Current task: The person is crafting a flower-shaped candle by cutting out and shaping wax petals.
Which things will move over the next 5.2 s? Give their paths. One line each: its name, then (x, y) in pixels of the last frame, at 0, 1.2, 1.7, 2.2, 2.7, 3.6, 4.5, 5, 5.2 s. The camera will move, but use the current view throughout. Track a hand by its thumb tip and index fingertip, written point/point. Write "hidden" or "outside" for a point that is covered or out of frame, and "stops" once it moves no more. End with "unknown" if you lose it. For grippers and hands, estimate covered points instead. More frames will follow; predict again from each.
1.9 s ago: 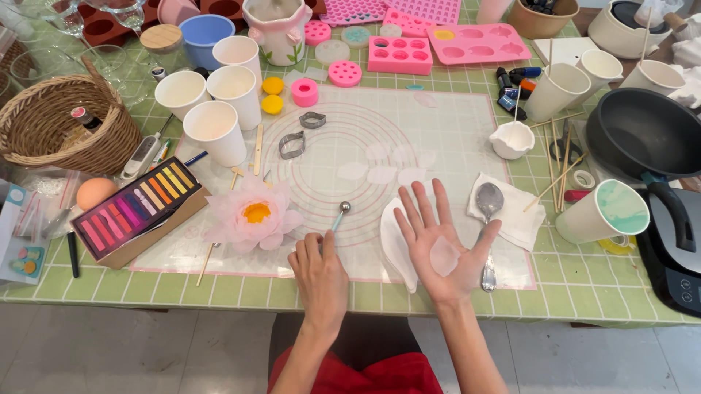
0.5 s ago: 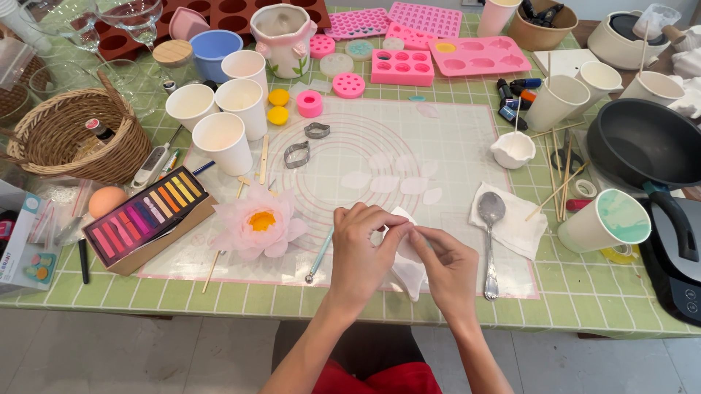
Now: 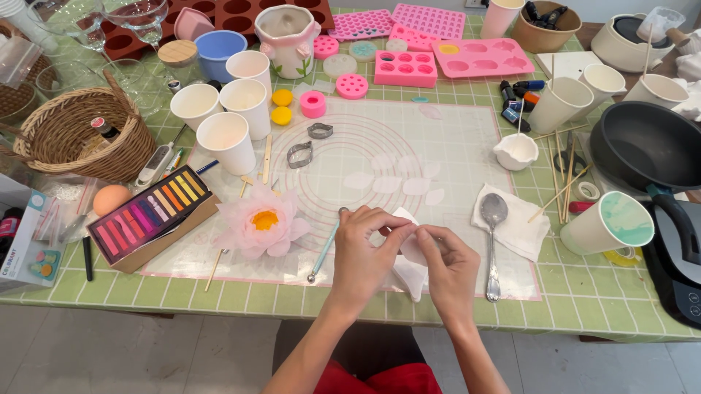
pale pink wax petal: (411, 245) (419, 242) (440, 254) (433, 259) (429, 254) (427, 241) (433, 216) (449, 130) (445, 130)
left hand: (410, 230)/(408, 227) (426, 229)/(420, 228) (424, 247)/(435, 228) (414, 247)/(427, 237) (408, 235)/(420, 224) (408, 223)/(420, 209) (429, 201)/(428, 195) (345, 173)/(346, 157) (313, 185)/(314, 170)
right hand: (421, 235)/(417, 228) (503, 229)/(499, 215) (445, 251)/(429, 247) (435, 257)/(423, 255) (428, 252)/(417, 248) (430, 240)/(423, 230) (442, 217)/(440, 210) (455, 130)/(456, 131) (452, 130)/(454, 131)

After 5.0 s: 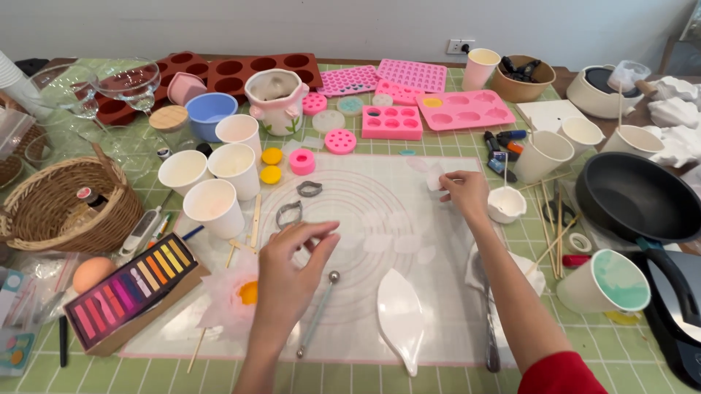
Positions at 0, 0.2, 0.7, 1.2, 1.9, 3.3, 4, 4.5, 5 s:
pale pink wax petal: (435, 180) (432, 178) (431, 178) (431, 177) (431, 177) (431, 177) (431, 177) (431, 177) (416, 160)
pink wax lotus flower with yellow center: (243, 294) (243, 294) (243, 294) (250, 295) (278, 263) (361, 162) stops
left hand: (335, 240)/(334, 223) (302, 252)/(303, 237) (176, 312)/(153, 289) (218, 303)/(195, 283) (240, 273)/(227, 249) (342, 156)/(331, 145) (340, 227)/(343, 220) (333, 208)/(334, 199) (324, 208)/(327, 198)
right hand: (441, 178)/(442, 178) (438, 176)/(440, 177) (395, 184)/(384, 183) (302, 250)/(294, 255) (323, 231)/(300, 239) (450, 157)/(440, 159) (399, 351)/(404, 297) (442, 179)/(448, 166) (430, 165)/(433, 165)

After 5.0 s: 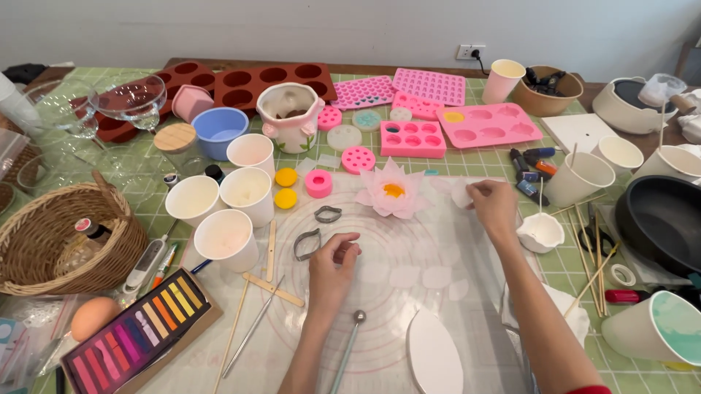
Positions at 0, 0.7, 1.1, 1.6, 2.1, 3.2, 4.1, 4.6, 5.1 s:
pale pink wax petal: (461, 195) (427, 201) (461, 207) (479, 228) stops
pale pink wax petal: (375, 274) (375, 274) (375, 274) hidden hidden hidden (369, 261) (440, 361) (440, 364)
white leaf-shaped veiner mold top half: (436, 357) (436, 357) (436, 357) (436, 357) (436, 357) (436, 357) (441, 340) (469, 307) (469, 308)
left hand: (354, 248)/(357, 236) (353, 247)/(361, 241) (354, 259)/(356, 251) (372, 263)/(383, 255) (383, 257)/(390, 255) (369, 264)/(384, 259) (372, 247)/(372, 243) (451, 351)/(445, 332) (444, 352)/(440, 341)
right hand: (466, 192)/(468, 190) (430, 191)/(429, 190) (474, 202)/(473, 199) (473, 245)/(474, 233) (470, 348)/(466, 333) (470, 352)/(459, 342) (466, 371)/(460, 355) (507, 295)/(491, 307) (508, 297)/(490, 310)

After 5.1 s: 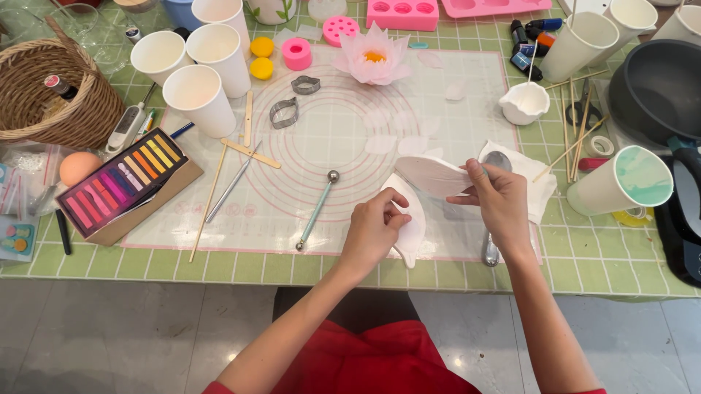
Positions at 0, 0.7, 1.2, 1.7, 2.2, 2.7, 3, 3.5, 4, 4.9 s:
white leaf-shaped veiner mold top half: (435, 176) (434, 177) (427, 184) (404, 207) (405, 210) stops
left hand: (406, 217)/(404, 207) (399, 223)/(403, 208) (397, 227)/(398, 214) (389, 200)/(381, 183) (390, 210)/(381, 184) (389, 214)/(382, 188) (388, 213)/(381, 189) (391, 215)/(383, 188) (413, 275)/(409, 267) (408, 260)/(408, 250)
right hand: (472, 161)/(456, 178) (471, 164)/(455, 176) (459, 182)/(447, 181) (417, 258)/(414, 227) (420, 264)/(414, 247) (418, 273)/(411, 252) (420, 275)/(414, 253) (422, 277)/(414, 261) (428, 276)/(419, 252) (424, 261)/(422, 251)

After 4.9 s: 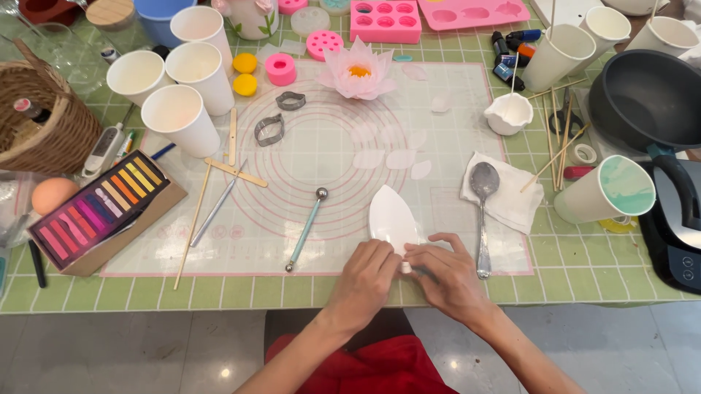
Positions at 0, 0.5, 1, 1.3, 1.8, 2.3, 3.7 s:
left hand: (398, 272)/(397, 262) (396, 266)/(395, 267) (399, 267)/(396, 253) (395, 262)/(397, 258) (396, 262)/(396, 255) (384, 263)/(390, 256) (381, 252)/(389, 247)
right hand: (413, 273)/(412, 263) (418, 271)/(412, 256) (414, 265)/(409, 249) (416, 274)/(409, 245) (418, 258)/(409, 248) (414, 262)/(407, 247) (414, 254)/(400, 236)

